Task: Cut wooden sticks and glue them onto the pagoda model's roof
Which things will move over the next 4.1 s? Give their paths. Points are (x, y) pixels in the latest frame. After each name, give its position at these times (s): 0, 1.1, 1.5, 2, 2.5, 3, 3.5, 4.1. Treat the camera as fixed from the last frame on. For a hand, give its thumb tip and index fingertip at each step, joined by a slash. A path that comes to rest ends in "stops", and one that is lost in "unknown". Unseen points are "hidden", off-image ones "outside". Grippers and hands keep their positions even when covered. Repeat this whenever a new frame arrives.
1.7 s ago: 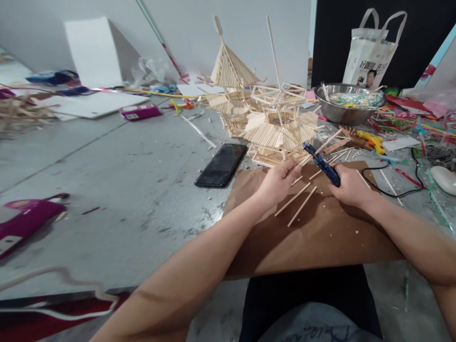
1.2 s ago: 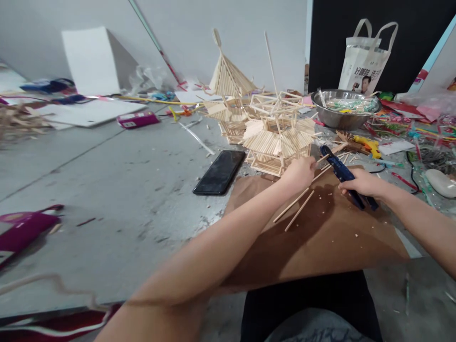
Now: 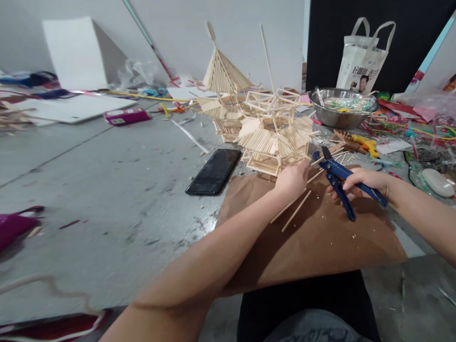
blue ratchet cutter: (339, 175) (349, 168) (354, 168) stops
small bunch of wooden sticks: (313, 163) (312, 158) (316, 163) (316, 173) (316, 173) (310, 178) stops
left hand: (309, 168)/(309, 172) (307, 165)/(305, 175) (313, 169)/(309, 180) (316, 174)/(310, 184) (317, 174)/(310, 184) (312, 179)/(304, 187) (308, 178)/(302, 187) (303, 181)/(302, 182)
right hand: (345, 189)/(335, 185) (345, 179)/(349, 167) (338, 155)/(334, 152) (331, 165)/(325, 164) (330, 166)/(331, 170) (327, 172)/(328, 176) (326, 173)/(328, 177) (324, 176)/(327, 180)

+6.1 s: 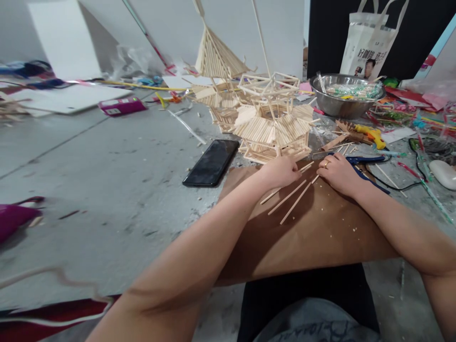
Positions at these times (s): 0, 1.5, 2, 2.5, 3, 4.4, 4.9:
small bunch of wooden sticks: (298, 172) (304, 166) (313, 165) (325, 171) (328, 162) (328, 159) (329, 157)
left hand: (300, 174)/(293, 183) (312, 165)/(310, 174) (317, 169)/(313, 178) (325, 182)/(320, 190) (326, 181)/(323, 185) (325, 180)/(327, 184) (326, 175)/(327, 183)
right hand: (321, 173)/(320, 175) (341, 155)/(339, 154) (351, 137)/(349, 145) (343, 143)/(341, 148) (332, 155)/(330, 156) (320, 175)/(323, 176) (322, 172)/(324, 173)

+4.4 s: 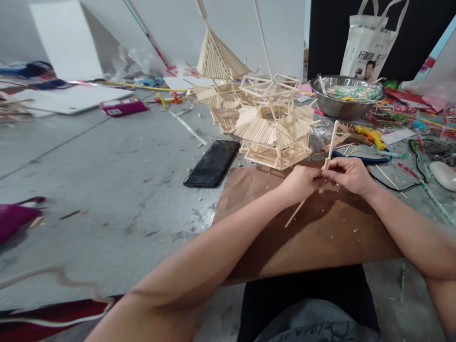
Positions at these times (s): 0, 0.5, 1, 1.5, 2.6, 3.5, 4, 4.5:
blue ratchet cutter: (359, 160) (359, 160) (359, 160) (353, 166) (376, 116) (352, 137) (342, 145) (333, 149)
small bunch of wooden sticks: (328, 160) (330, 158) (339, 155) (319, 142) (321, 143) (329, 153) (314, 138) (314, 145)
left hand: (326, 181)/(328, 184) (327, 176)/(327, 184) (328, 173)/(322, 183) (316, 156)/(314, 166) (319, 156)/(318, 168) (323, 163)/(320, 175) (304, 152)/(304, 165) (302, 156)/(305, 164)
right hand: (321, 176)/(324, 177) (323, 173)/(324, 174) (326, 170)/(326, 172) (350, 164)/(361, 165) (369, 138)/(376, 127) (345, 168)/(336, 162) (343, 163)/(336, 148) (338, 169)/(335, 166)

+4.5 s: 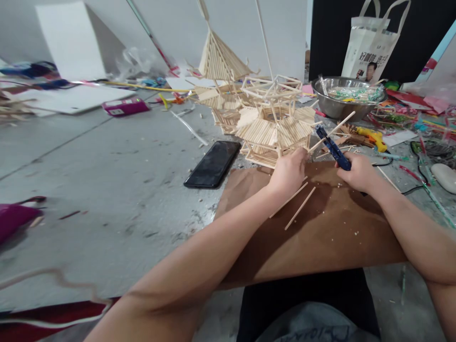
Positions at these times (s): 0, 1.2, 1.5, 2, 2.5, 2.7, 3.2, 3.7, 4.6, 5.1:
left hand: (303, 158)/(306, 165) (300, 162)/(305, 165) (302, 162)/(305, 165) (308, 156)/(306, 162) (315, 156)/(309, 168) (315, 156)/(309, 168) (313, 156)/(306, 168) (314, 155)/(305, 164) (321, 156)/(309, 165) (314, 155)/(303, 166)
right hand: (339, 171)/(336, 168) (340, 172)/(338, 166) (338, 169)/(339, 167) (337, 169)/(338, 165) (337, 169)/(332, 155) (337, 170)/(333, 160) (337, 169)/(335, 163) (336, 169)/(331, 155) (338, 170)/(334, 160) (335, 170)/(331, 155)

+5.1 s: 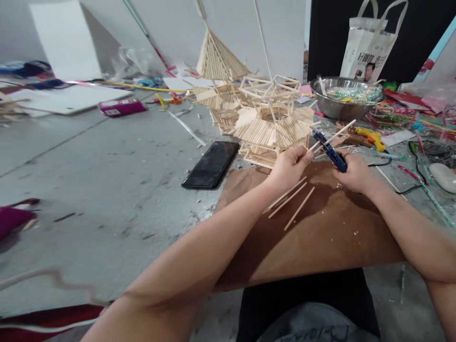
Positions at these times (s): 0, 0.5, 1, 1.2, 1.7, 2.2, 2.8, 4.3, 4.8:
blue ratchet cutter: (332, 153) (333, 154) (332, 154) (332, 153) (334, 153) (346, 153) (373, 158) stops
small bunch of wooden sticks: (313, 150) (315, 152) (314, 151) (313, 150) (316, 152) (313, 149) (319, 160) stops
left hand: (313, 155)/(301, 166) (318, 156)/(308, 167) (318, 155)/(306, 168) (315, 156)/(304, 167) (318, 156)/(310, 167) (313, 155)/(308, 164) (318, 167)/(311, 177) stops
right hand: (334, 170)/(330, 155) (335, 172)/(329, 153) (334, 171)/(330, 160) (335, 170)/(332, 160) (338, 171)/(329, 148) (342, 164)/(352, 146) (336, 160)/(329, 154) (332, 162)/(332, 165) (331, 163)/(332, 165)

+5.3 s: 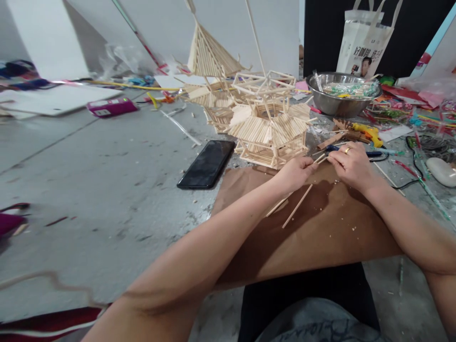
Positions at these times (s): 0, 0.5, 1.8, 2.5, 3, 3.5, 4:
blue ratchet cutter: (369, 154) (369, 154) (344, 156) (384, 115) (359, 131) (346, 136) (333, 147)
small bunch of wooden sticks: (317, 161) (313, 165) (304, 153) (304, 150) (309, 154) (302, 149) (311, 149)
left hand: (319, 166)/(310, 175) (318, 168)/(309, 177) (309, 156)/(304, 162) (310, 153)/(309, 161) (316, 159)/(312, 169) (302, 151)/(305, 150) (301, 154)/(309, 145)
right hand: (329, 158)/(331, 162) (329, 161)/(329, 168) (343, 165)/(352, 157) (363, 134)/(364, 126) (349, 154)/(335, 145) (343, 156)/(338, 142) (337, 163)/(331, 144)

